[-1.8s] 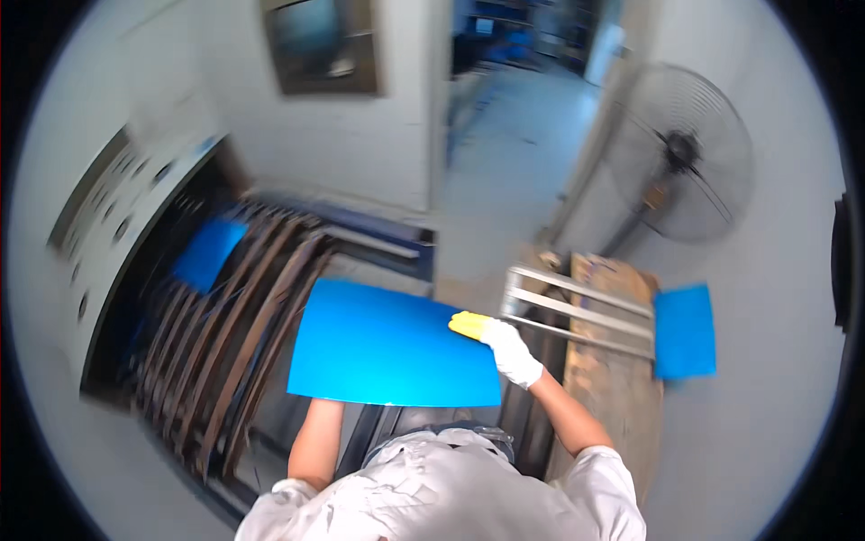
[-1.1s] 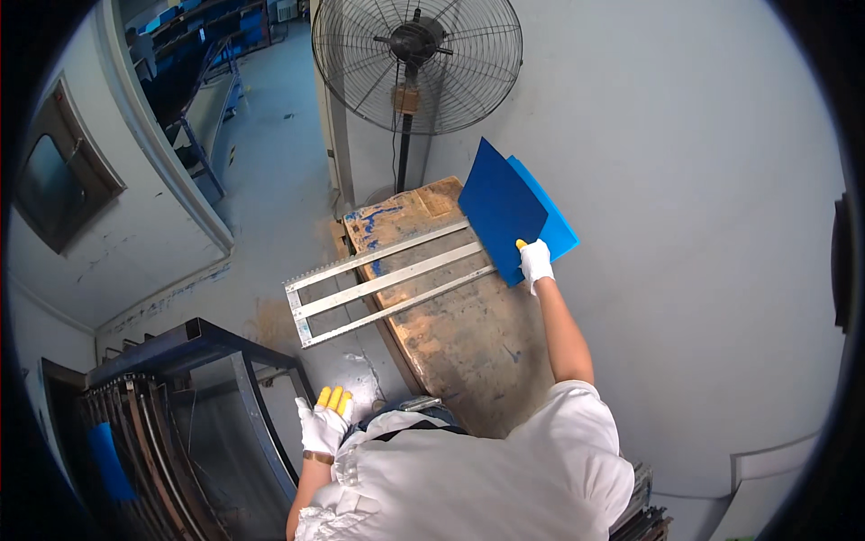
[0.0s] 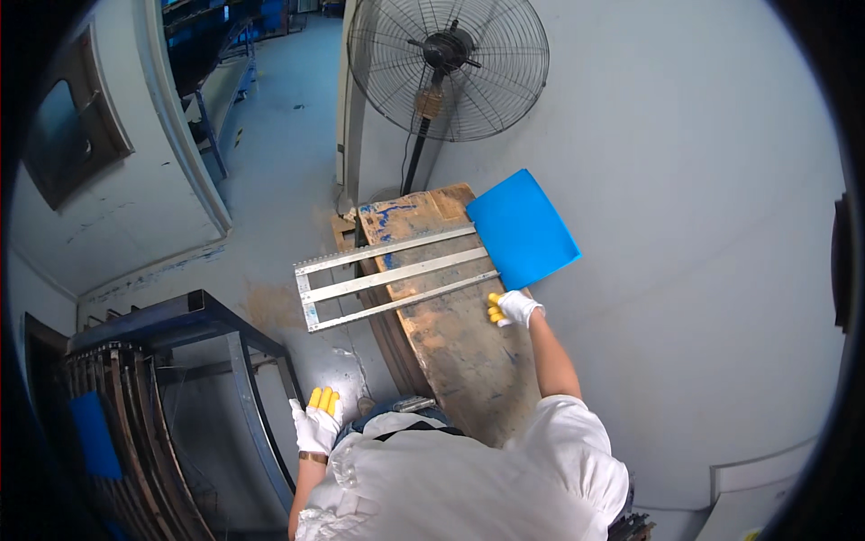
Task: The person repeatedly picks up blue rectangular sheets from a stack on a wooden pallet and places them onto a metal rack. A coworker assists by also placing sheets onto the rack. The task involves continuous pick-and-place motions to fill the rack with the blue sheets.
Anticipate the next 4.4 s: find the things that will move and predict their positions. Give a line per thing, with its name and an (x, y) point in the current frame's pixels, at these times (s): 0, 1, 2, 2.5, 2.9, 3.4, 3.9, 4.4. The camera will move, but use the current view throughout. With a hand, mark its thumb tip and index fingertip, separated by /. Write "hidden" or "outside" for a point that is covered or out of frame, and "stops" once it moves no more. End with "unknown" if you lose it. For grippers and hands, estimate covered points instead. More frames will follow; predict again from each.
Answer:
blue rectangular sheet: (95, 436) (103, 423) (335, 234) (522, 220) (511, 228) (521, 239) stops
left hand: (290, 399)/(317, 391) (246, 511)/(245, 502) (266, 410)/(275, 407) (296, 383)/(306, 382) (311, 383)/(321, 381) (309, 394)/(318, 391) (277, 444)/(284, 438) (254, 503)/(254, 496)
right hand: (489, 295)/(488, 307) (123, 412)/(126, 420) (396, 258)/(397, 253) (526, 256)/(527, 254) (521, 274)/(524, 277) (503, 303)/(499, 304) (317, 376)/(317, 380) (185, 509)/(188, 510)

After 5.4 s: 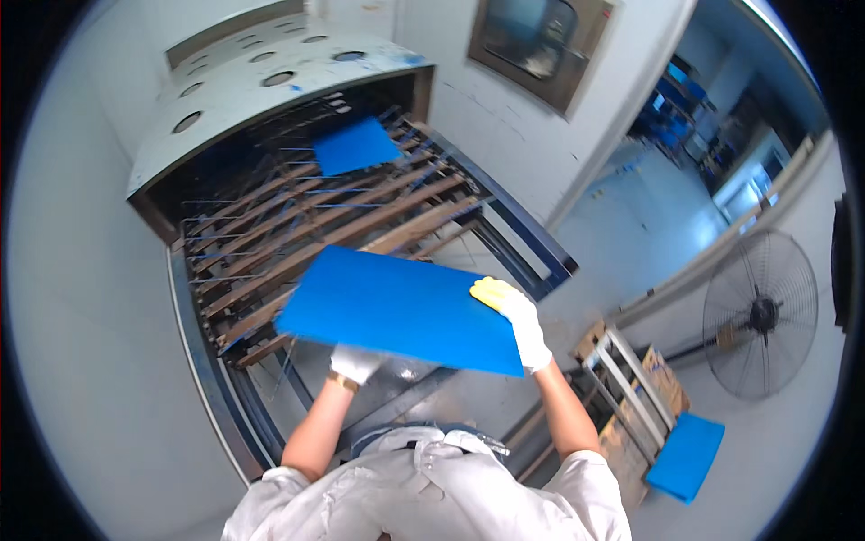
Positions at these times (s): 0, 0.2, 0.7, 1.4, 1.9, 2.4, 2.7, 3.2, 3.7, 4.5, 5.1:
blue rectangular sheet: (403, 310) (502, 344) (672, 384) (699, 441) (693, 447) (693, 447) (693, 447) (693, 447) (693, 447) (693, 447) hidden
blue rectangular sheet: (355, 146) (355, 146) (355, 146) (355, 146) (355, 146) (355, 146) (355, 146) (363, 171) (448, 171) (630, 354) (701, 440)
left hand: (389, 336)/(391, 323) (464, 309)/(466, 296) (572, 362)/(580, 369) (540, 396)/(543, 390) (529, 392)/(531, 392) (488, 369)/(493, 376) (408, 379)/(414, 377) (328, 380)/(334, 378) (364, 356)/(368, 346) (555, 326)/(572, 336) (529, 375)/(537, 383)
right hand: (491, 315)/(478, 296) (567, 364)/(559, 347) (645, 427)/(638, 431) (666, 472)/(664, 474) (640, 475)/(632, 483) (560, 373)/(554, 378) (473, 318)/(465, 324) (379, 196)/(368, 198) (478, 228)/(478, 216) (640, 405)/(639, 401) (682, 467)/(682, 469)

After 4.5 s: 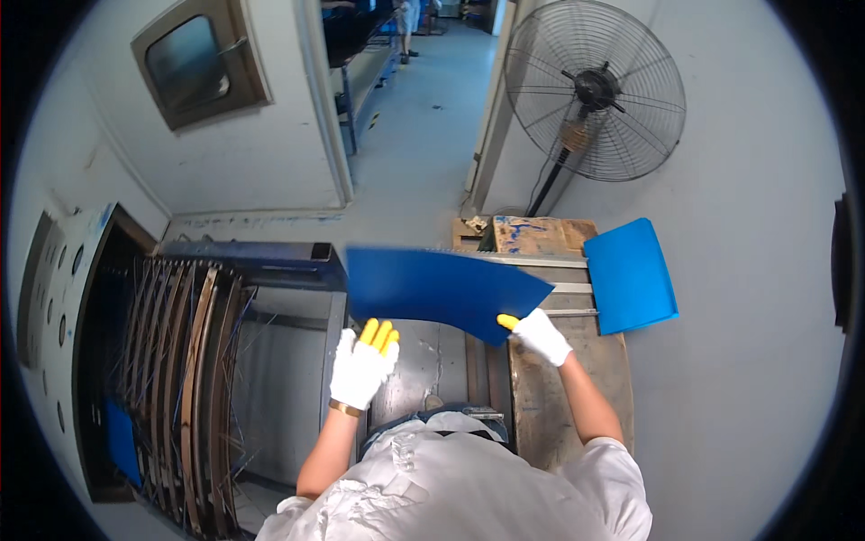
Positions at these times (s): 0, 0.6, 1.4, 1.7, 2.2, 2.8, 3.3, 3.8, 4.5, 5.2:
blue rectangular sheet: (443, 289) (629, 262) (624, 279) (624, 279) (624, 279) (624, 279) (624, 279) (624, 279) (624, 279) hidden
blue rectangular sheet: (123, 441) (123, 441) (123, 441) (123, 441) (123, 441) (123, 441) (156, 444) (256, 430) (509, 279) (616, 272)
left hand: (348, 334)/(374, 323) (385, 370)/(399, 369) (388, 377)/(402, 375) (365, 393)/(376, 389) (310, 451)/(315, 448) (292, 490)/(291, 482) (277, 496)/(275, 492) (196, 457)/(198, 439) (367, 379)/(385, 374) (385, 414)/(389, 421)
right hand: (505, 318)/(503, 313) (632, 298)/(634, 297) (596, 334)/(598, 347) (514, 342)/(516, 355) (333, 414)/(341, 417) (195, 489)/(199, 490) (173, 487)/(162, 476) (269, 415)/(250, 409) (541, 331)/(537, 327) (614, 316)/(615, 314)

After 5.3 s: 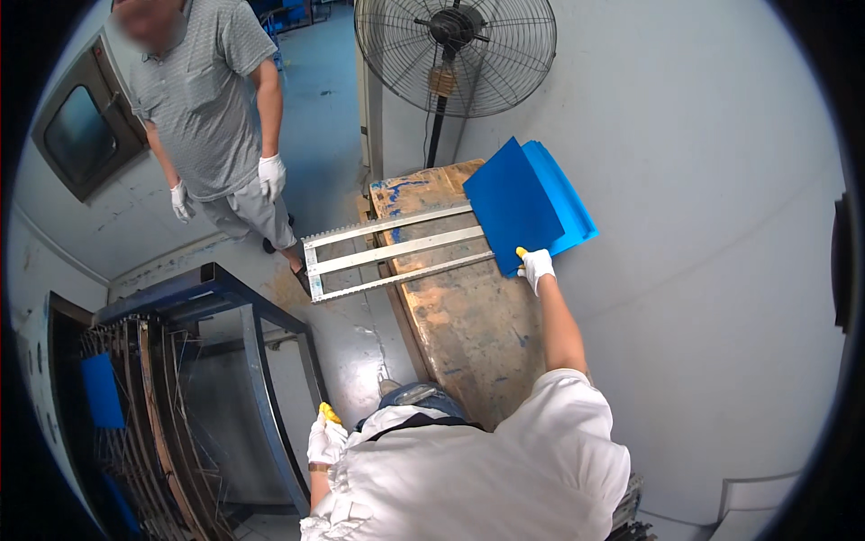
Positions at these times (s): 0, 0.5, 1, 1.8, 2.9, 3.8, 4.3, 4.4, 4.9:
left hand: (320, 412)/(326, 418) (316, 408)/(326, 414) (312, 420)/(315, 414) (302, 443)/(304, 431) (297, 441)/(297, 431) (264, 484)/(268, 482) (267, 513)/(269, 508) (268, 510)/(268, 502) (268, 515)/(265, 509)
right hand: (520, 251)/(520, 254) (440, 320)/(436, 330) (391, 341)/(396, 337) (367, 371)/(366, 373) (386, 379)/(386, 384) (277, 421)/(279, 421) (290, 449)/(277, 433) (289, 449)/(278, 434) (185, 524)/(189, 526)

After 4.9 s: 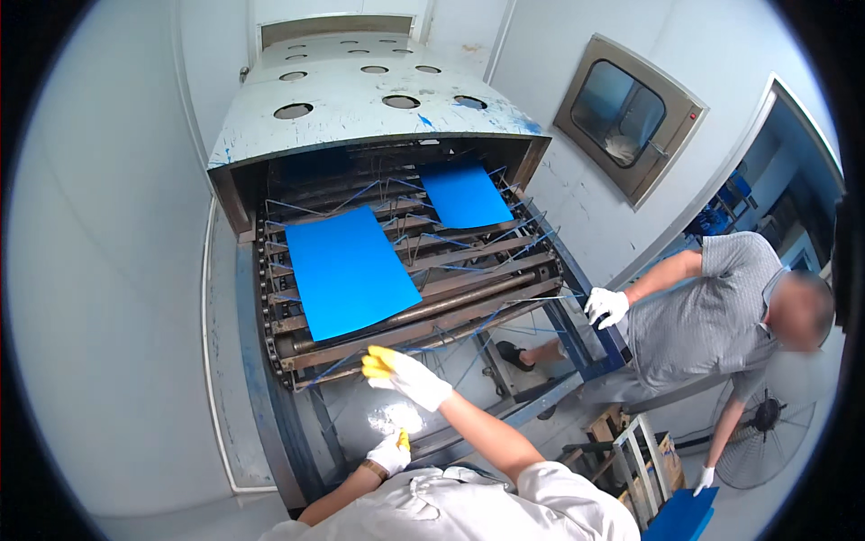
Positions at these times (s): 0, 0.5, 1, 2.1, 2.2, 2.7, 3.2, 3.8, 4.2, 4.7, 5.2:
blue rectangular sheet: (349, 272) (419, 299) (553, 410) (684, 525) (683, 523) (674, 522) (671, 526) (671, 526) (671, 526) hidden hidden
left hand: (402, 443)/(402, 435) (404, 445)/(404, 438) (511, 376)/(530, 375) (541, 485)/(542, 484) (541, 485)/(541, 487) (546, 488)/(546, 487) (533, 480)/(534, 481) (486, 463)/(497, 464) (489, 461)/(496, 455) (455, 438)/(460, 445) (413, 444)/(417, 440)
right hand: (388, 358)/(374, 354) (445, 362)/(446, 348) (593, 443)/(592, 429) outside (661, 540)/outside outside (580, 504)/(575, 502) (524, 509)/(522, 511) (526, 482)/(522, 482) (512, 510)/(514, 507) (464, 417)/(469, 407)

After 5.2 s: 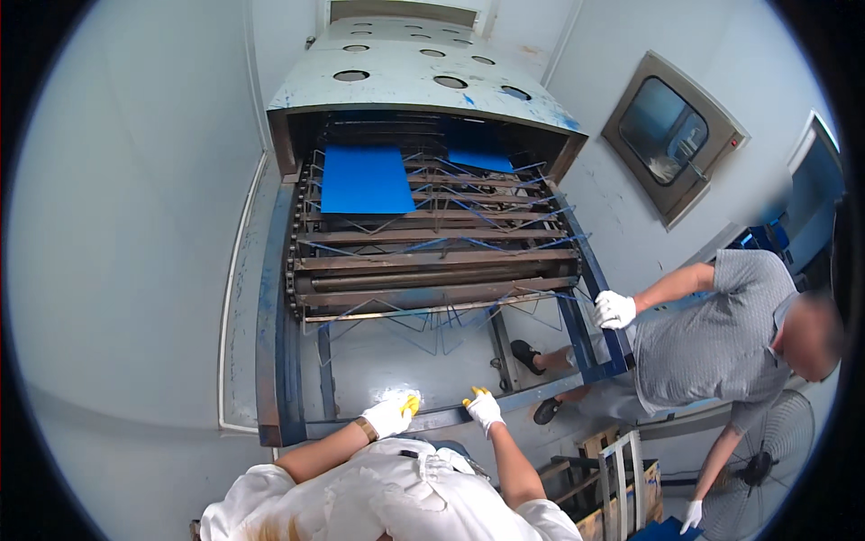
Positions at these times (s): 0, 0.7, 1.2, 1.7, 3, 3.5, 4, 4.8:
blue rectangular sheet: (365, 180) (365, 180) (403, 191) (477, 366) outside outside outside outside
left hand: (413, 413)/(417, 411) (395, 390)/(397, 391) (383, 387)/(385, 381) (468, 348)/(470, 331) (513, 463)/(510, 469) (512, 473)/(514, 472) (511, 470)/(510, 471) (473, 438)/(481, 442)
right hand: (465, 401)/(472, 393) (379, 256)/(367, 256) (411, 245)/(418, 236) (556, 406)/(550, 385) outside outside outside (504, 502)/(497, 506)

